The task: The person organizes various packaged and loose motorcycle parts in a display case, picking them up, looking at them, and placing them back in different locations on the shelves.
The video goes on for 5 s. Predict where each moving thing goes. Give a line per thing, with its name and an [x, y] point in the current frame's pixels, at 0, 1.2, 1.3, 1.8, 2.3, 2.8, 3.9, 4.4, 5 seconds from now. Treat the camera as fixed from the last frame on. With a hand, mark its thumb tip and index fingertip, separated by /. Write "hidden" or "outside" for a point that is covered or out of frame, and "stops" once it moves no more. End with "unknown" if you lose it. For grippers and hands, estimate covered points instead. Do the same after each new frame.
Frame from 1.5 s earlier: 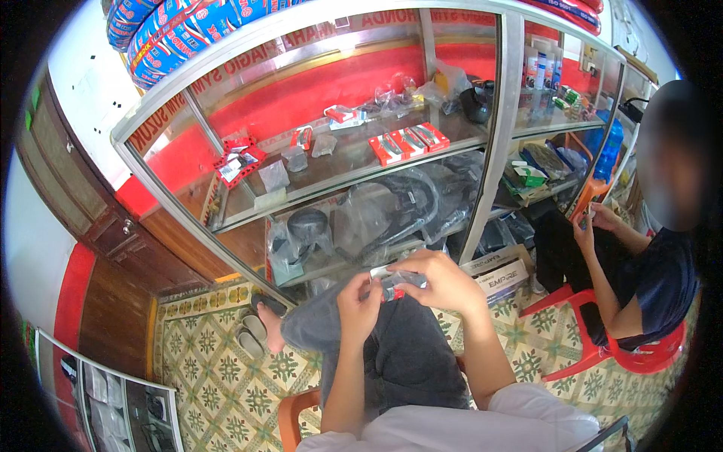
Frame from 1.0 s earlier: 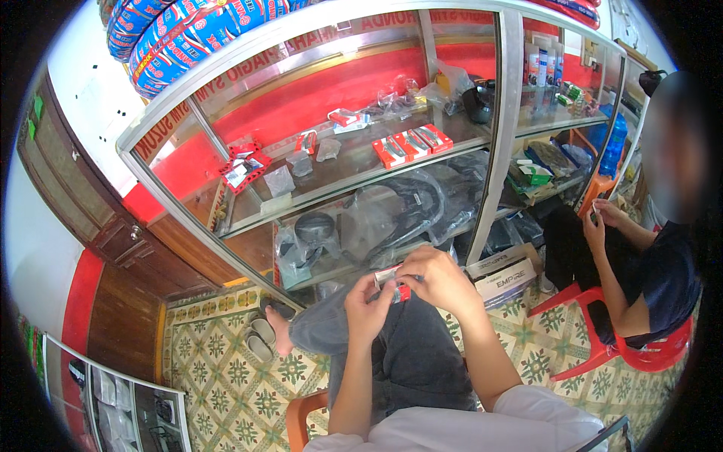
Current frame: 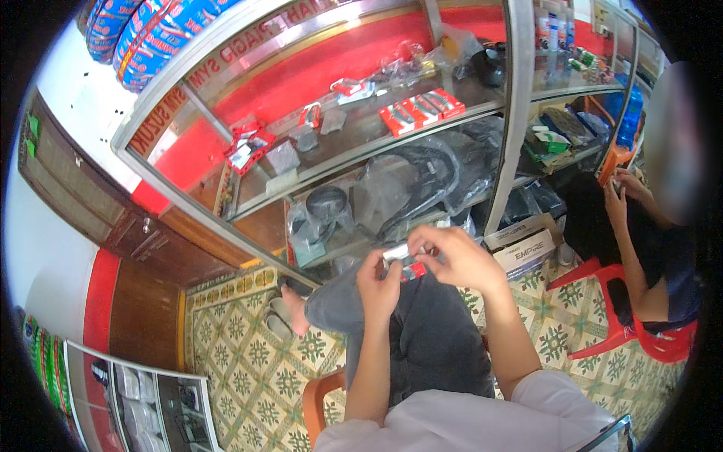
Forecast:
red brake pad box: [406, 263] [411, 269] [412, 270] [411, 272] [403, 282] [403, 272] [448, 99] [433, 104] [423, 102]
left hand: [396, 262]/[394, 255] [397, 266]/[399, 255] [398, 269]/[399, 257] [406, 280]/[406, 269] [400, 299]/[400, 268] [420, 295]/[385, 241] [451, 123]/[437, 90] [438, 129]/[434, 97] [320, 123]/[294, 127]
right hand: [424, 259]/[418, 247] [420, 265]/[405, 253] [418, 266]/[405, 254] [421, 279]/[403, 259] [413, 291]/[401, 269] [418, 286]/[396, 232] [522, 190]/[506, 180] [520, 191]/[502, 184] [489, 201]/[471, 200]

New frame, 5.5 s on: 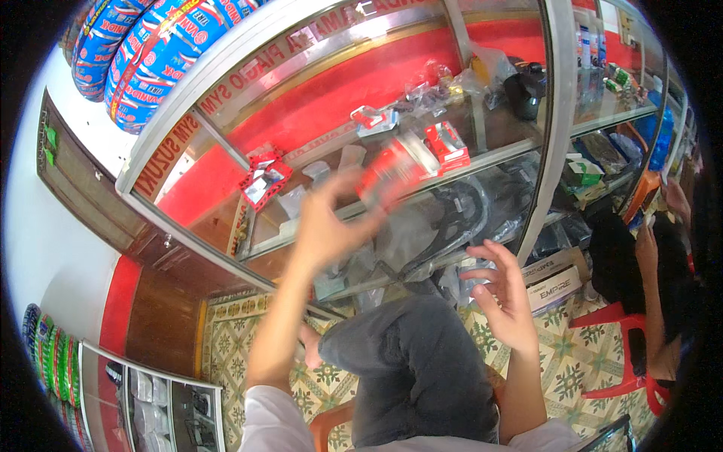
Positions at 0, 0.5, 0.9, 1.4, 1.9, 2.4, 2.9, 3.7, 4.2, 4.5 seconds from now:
red brake pad box: [395, 172] [433, 290] [436, 295] [442, 292] [437, 322] [433, 322] [419, 320] stops
brake pads in clear bag: [294, 201] [294, 201] [303, 200] [297, 218] [420, 341] [415, 313] [412, 312] hidden hidden hidden
left hand: [382, 214]/[365, 175] [386, 287]/[370, 253] [305, 202]/[301, 184] [302, 217]/[299, 203] [384, 340]/[412, 316] [397, 320]/[405, 295] [402, 314]/[404, 298] [402, 314]/[408, 311] [393, 308]/[399, 292] [398, 308]/[405, 291]
right hand: [474, 288]/[482, 245] [450, 306]/[459, 283] [451, 312]/[461, 293] [449, 317]/[455, 298] [453, 330]/[449, 305] [448, 325]/[449, 303] [431, 321]/[435, 301] [429, 322]/[431, 301] [430, 319]/[432, 296] [431, 316]/[433, 299]

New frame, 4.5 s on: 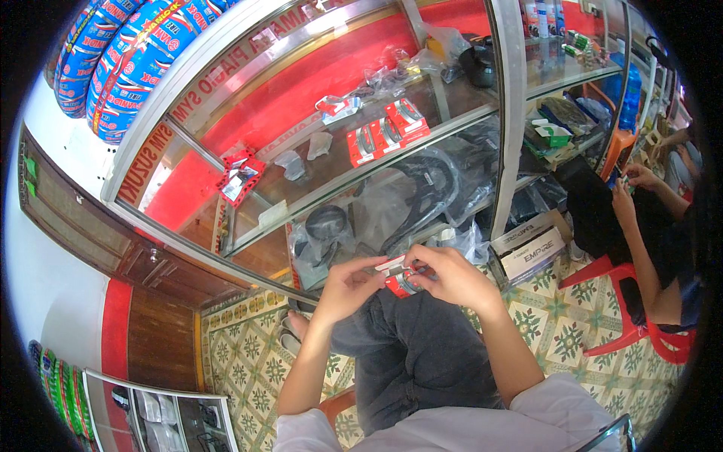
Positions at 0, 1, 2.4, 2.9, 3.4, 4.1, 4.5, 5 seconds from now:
red brake pad box: [400, 278] [403, 287] [389, 122] [383, 125] stops
red brake pad box: [332, 105] [332, 105] [332, 105] [332, 105] [332, 102] [405, 211] [421, 234] [427, 248]
left hand: [381, 278]/[385, 261] [396, 298]/[395, 265] [394, 145]/[380, 109] [343, 117]/[342, 91] [352, 122]/[348, 108] [400, 246]/[373, 206] [424, 273]/[418, 238] [346, 206]/[340, 191]
right hand: [413, 280]/[412, 263] [418, 292]/[409, 279] [433, 285]/[425, 266] [433, 289]/[425, 268] [438, 287]/[430, 268] [437, 261]/[433, 221] [435, 258]/[431, 232] [439, 261]/[442, 238]

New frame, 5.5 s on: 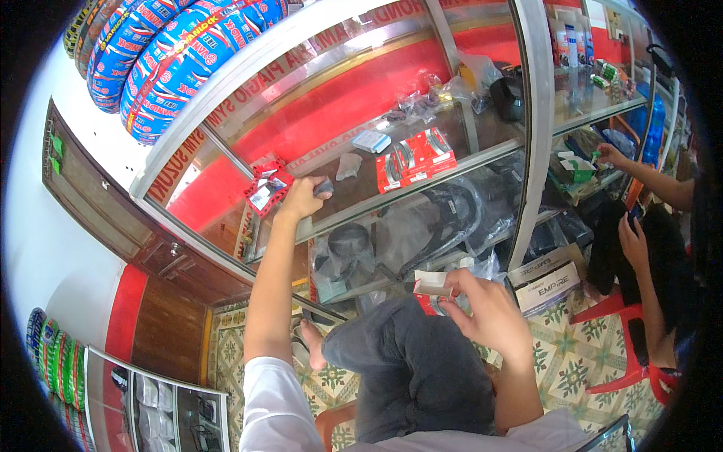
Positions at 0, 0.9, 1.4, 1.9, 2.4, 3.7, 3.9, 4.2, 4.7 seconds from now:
red brake pad box: [435, 293] [432, 320] [426, 309] [424, 303] [419, 299] [419, 306] [422, 307] [417, 308] [417, 314]
brake pads in clear bag: [322, 186] [422, 304] [412, 299] [415, 306] hidden hidden hidden hidden hidden
left hand: [327, 197]/[323, 177] [417, 313]/[426, 290] [408, 311]/[409, 291] [413, 315]/[410, 300] [403, 305]/[406, 286] [403, 306]/[408, 293] [403, 308]/[407, 295] [404, 310]/[408, 297] [409, 325]/[417, 303]
right hand: [449, 304]/[454, 284] [452, 310]/[445, 287] [446, 310]/[440, 289] [432, 313]/[431, 294] [436, 309]/[436, 289] [431, 304]/[430, 290] [430, 307]/[427, 294] [428, 309]/[426, 296] [435, 320]/[428, 309]

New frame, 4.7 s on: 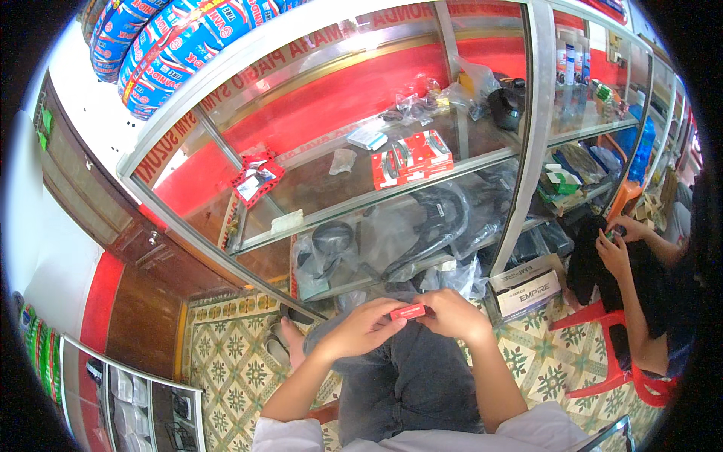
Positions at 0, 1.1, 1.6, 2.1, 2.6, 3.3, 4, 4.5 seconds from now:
red brake pad box: [409, 312] [377, 316] [385, 303] [388, 299] [386, 295] [372, 186] [384, 160] [387, 159]
left hand: [399, 323]/[407, 302] [392, 338]/[406, 278] [390, 338]/[397, 270] [394, 336]/[399, 267] [395, 332]/[399, 264] [386, 215]/[363, 161] [393, 185]/[378, 155] [393, 180]/[380, 158]
right hand: [423, 320]/[417, 308] [427, 302]/[419, 276] [425, 311]/[418, 293] [424, 312]/[417, 296] [425, 311]/[417, 296] [438, 303]/[433, 286] [441, 187]/[457, 145] [434, 173]/[441, 144]

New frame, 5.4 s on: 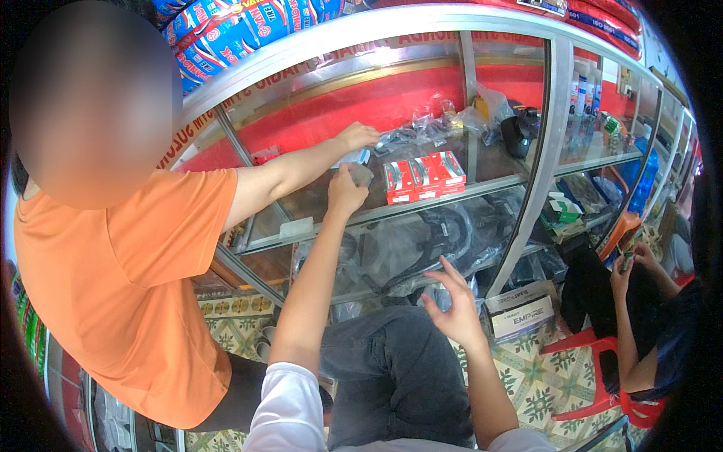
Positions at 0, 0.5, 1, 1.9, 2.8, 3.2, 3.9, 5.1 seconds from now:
brake pads in clear bag: [358, 175] [370, 209] [413, 293] [432, 291] [472, 263] [470, 261] [471, 258] [439, 304]
blue and white box: [355, 157] [355, 157] [355, 157] [355, 157] [355, 157] [345, 151] hidden [374, 309]
left hand: [363, 183]/[352, 167] [373, 229]/[368, 206] [401, 281]/[406, 279] [414, 301]/[420, 284] [375, 191]/[379, 194] [370, 155]/[360, 139] [366, 155]/[354, 138] [354, 316]/[360, 298]
right hand: [426, 299]/[428, 274] [420, 294]/[431, 257] [412, 301]/[414, 276] [422, 304]/[423, 284] [469, 278]/[463, 259] [464, 281]/[461, 262] [467, 280]/[465, 265] [407, 323]/[412, 293]

